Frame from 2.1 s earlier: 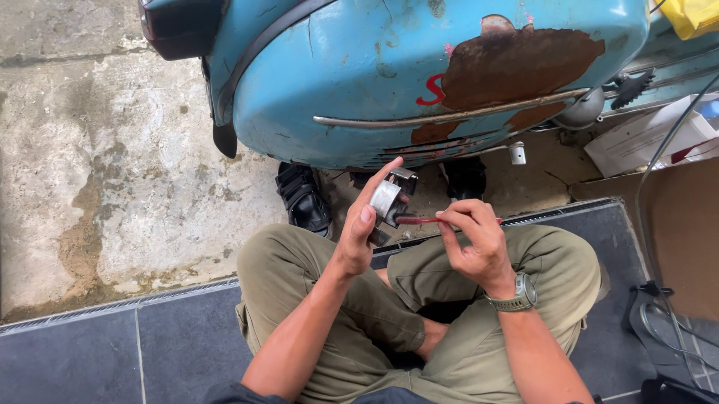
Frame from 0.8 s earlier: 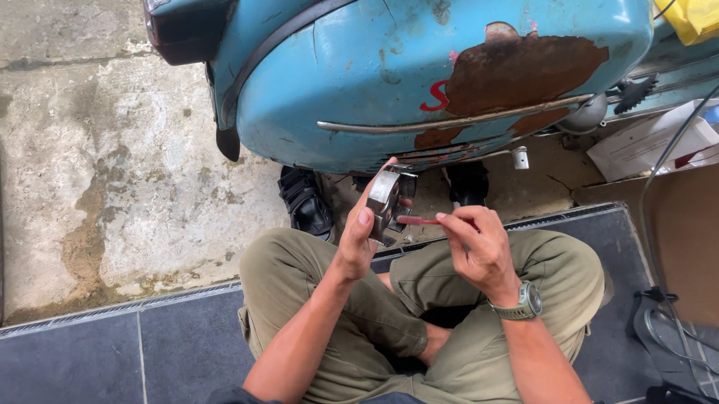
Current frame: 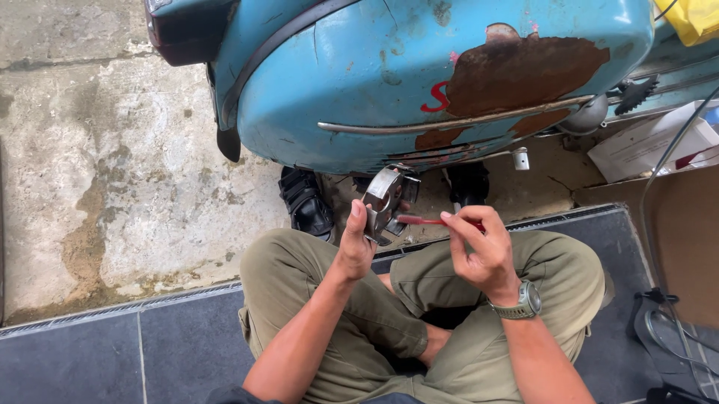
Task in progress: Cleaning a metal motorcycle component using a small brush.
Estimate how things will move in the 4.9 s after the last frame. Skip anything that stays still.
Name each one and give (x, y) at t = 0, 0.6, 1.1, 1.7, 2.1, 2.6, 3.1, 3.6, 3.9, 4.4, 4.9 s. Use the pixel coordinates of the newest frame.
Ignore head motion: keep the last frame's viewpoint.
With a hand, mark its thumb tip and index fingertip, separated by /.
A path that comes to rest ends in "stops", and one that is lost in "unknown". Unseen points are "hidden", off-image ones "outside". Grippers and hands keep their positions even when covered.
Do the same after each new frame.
round metal clutch basket: (390, 203) (390, 205) (393, 210) (392, 208) (394, 210) (396, 206) (394, 205) (406, 209) (407, 212) (403, 211) (399, 208)
small red brush: (434, 221) (436, 224) (434, 228) (429, 235) (435, 229) (424, 233) (431, 224) (429, 230) (430, 229) (424, 238) (422, 237)
left hand: (353, 210)/(392, 182) (346, 207)/(396, 185) (350, 212)/(403, 178) (359, 207)/(399, 178) (363, 210)/(401, 176) (362, 212)/(402, 167) (363, 217)/(402, 172) (378, 231)/(411, 172) (380, 232)/(412, 170) (378, 231)/(407, 170) (375, 228)/(403, 168)
right hand: (451, 224)/(442, 215) (451, 227)/(449, 218) (450, 229)/(447, 222) (447, 234)/(440, 227) (455, 228)/(446, 222) (444, 233)/(434, 224) (453, 226)/(446, 216) (449, 230)/(441, 228) (451, 230)/(443, 230) (441, 240)/(435, 238) (441, 240)/(435, 237)

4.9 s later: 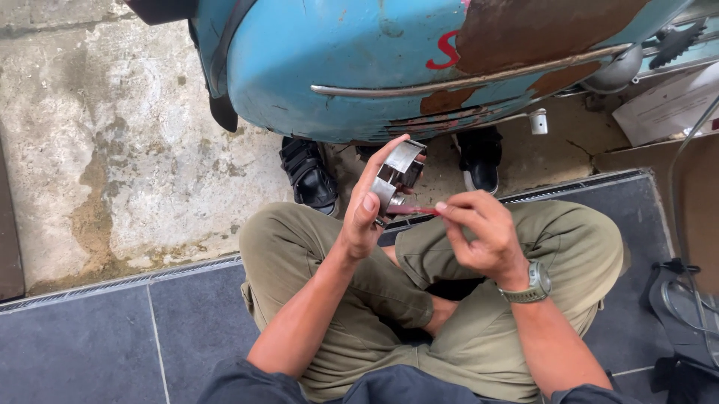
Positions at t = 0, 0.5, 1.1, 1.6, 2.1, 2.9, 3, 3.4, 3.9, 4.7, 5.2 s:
left hand: (370, 202)/(403, 136) (369, 202)/(400, 135) (374, 201)/(402, 133) (369, 203)/(401, 135) (367, 203)/(399, 136) (359, 191)/(394, 135) (358, 189)/(395, 134) (358, 191)/(393, 135) (361, 194)/(394, 135) stops
right hand: (445, 213)/(438, 210) (448, 207)/(440, 200) (446, 207)/(438, 199) (445, 210)/(437, 202) (438, 217)/(429, 208) (431, 222)/(421, 213) (439, 214)/(429, 205) (436, 218)/(427, 209) (443, 214)/(433, 203) (443, 210)/(433, 201) (436, 219)/(424, 209)

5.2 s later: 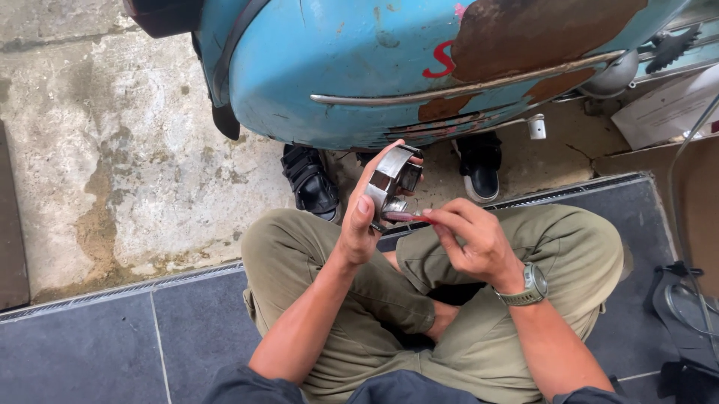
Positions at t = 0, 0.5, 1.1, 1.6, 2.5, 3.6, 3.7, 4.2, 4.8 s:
small red brush: (420, 218) (428, 209) (427, 210) (429, 208) (430, 206) (424, 210) (429, 206) (424, 212) (424, 214)
right hand: (436, 223)/(424, 212) (443, 217)/(431, 207) (443, 216)/(431, 206) (445, 214)/(435, 205) (446, 213)/(437, 205) (442, 214)/(432, 207) stops

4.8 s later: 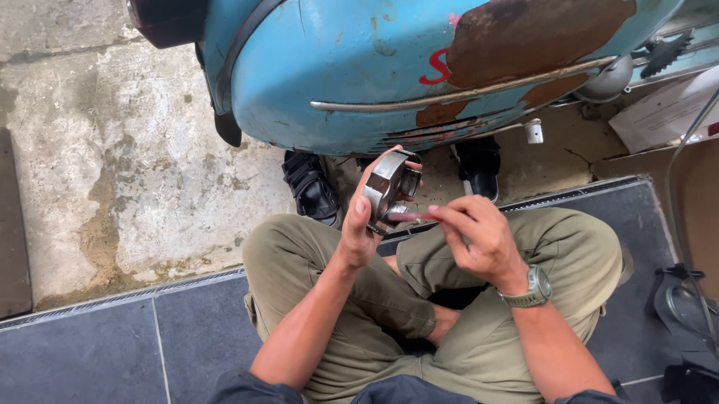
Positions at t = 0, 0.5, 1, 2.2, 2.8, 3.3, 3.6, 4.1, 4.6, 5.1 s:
round metal clutch basket: (391, 189) (393, 190) (390, 191) (430, 193) (447, 211) (448, 215) (450, 219) (426, 201) (417, 196) (416, 198)
small red brush: (422, 217) (423, 218) (430, 209) (492, 189) (513, 205) (504, 195) (499, 195) (512, 185) (462, 196) (495, 184)
left hand: (360, 199)/(396, 145) (363, 200)/(399, 147) (358, 199)/(395, 147) (438, 229)/(429, 165) (462, 240)/(477, 204) (462, 237)/(475, 199) (463, 246)/(479, 202) (398, 186)/(404, 141) (412, 217)/(398, 141) (407, 220)/(395, 143)
right hand: (440, 220)/(431, 210) (442, 221)/(431, 213) (446, 214)/(437, 207) (490, 201)/(470, 192) (477, 209)/(472, 206) (475, 197)/(471, 204) (481, 191)/(472, 198) (513, 195)/(513, 179) (473, 200)/(474, 189) (506, 189)/(511, 181)

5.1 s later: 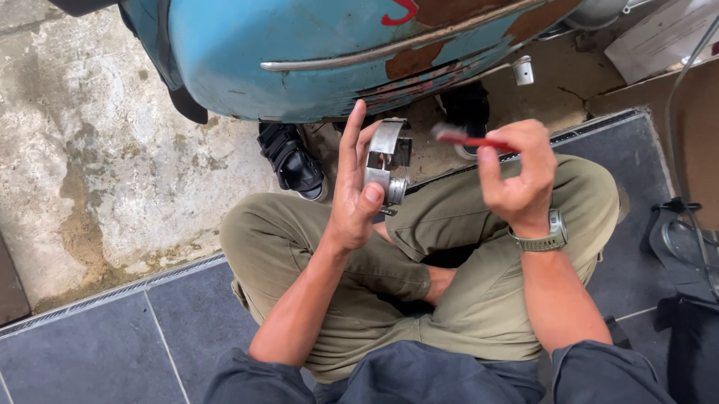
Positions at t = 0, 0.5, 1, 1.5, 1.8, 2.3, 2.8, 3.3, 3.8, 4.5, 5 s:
round metal clutch basket: (386, 166) (388, 165) (383, 163) (392, 172) (392, 169) (394, 173) (394, 175) (395, 177) (402, 181) (401, 172) (415, 172)
small red brush: (472, 140) (451, 146) (455, 145) (450, 160) (453, 156) (460, 149) (456, 146) (458, 149) (449, 150) (452, 149) (457, 148)
left hand: (377, 192)/(358, 106) (367, 187)/(367, 105) (329, 157)/(362, 107) (347, 160)/(389, 117) (358, 164)/(376, 103) (373, 173)/(391, 114) (374, 171)/(395, 113) (373, 163)/(395, 113) (387, 156)/(409, 124) (402, 166)/(402, 118) (430, 201)/(409, 122)
right hand: (485, 145)/(489, 136) (468, 149)/(471, 138) (472, 147)/(474, 137) (466, 154)/(470, 147) (466, 153)/(468, 148) (472, 148)/(472, 138) (471, 145)/(472, 137) (471, 147)/(471, 140) (464, 147)/(467, 141) (469, 143)/(476, 136) (473, 146)/(479, 138)

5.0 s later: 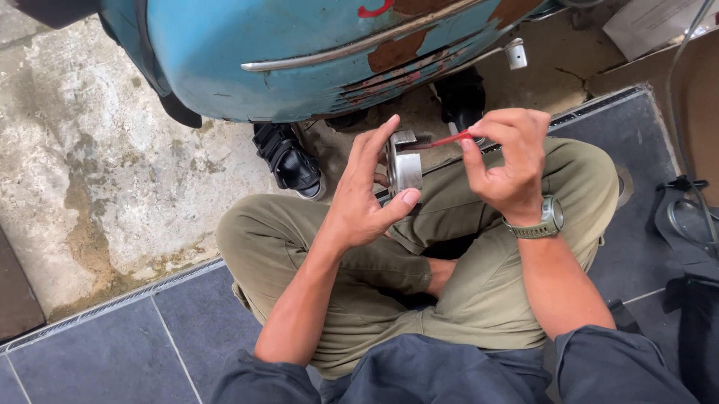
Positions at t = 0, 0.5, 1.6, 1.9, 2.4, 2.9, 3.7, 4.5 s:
round metal clutch basket: (404, 167) (405, 168) (399, 174) (395, 172) (397, 152) (396, 166) (399, 168) (394, 166)
small red brush: (447, 140) (442, 142) (442, 155) (440, 159) (429, 181) (444, 183) (447, 171) (470, 144)
left hand: (421, 196)/(396, 117) (418, 194)/(392, 115) (386, 149)/(404, 128) (384, 147)/(400, 122) (410, 192)/(376, 104) (423, 213)/(393, 149) (413, 219)/(388, 143) (406, 229)/(366, 115)
right hand: (462, 137)/(468, 128) (456, 138)/(461, 131) (458, 145)/(462, 141) (460, 151)/(463, 144) (445, 175)/(437, 184) (464, 184)/(460, 173) (466, 171)/(466, 159) (481, 148)/(486, 134)

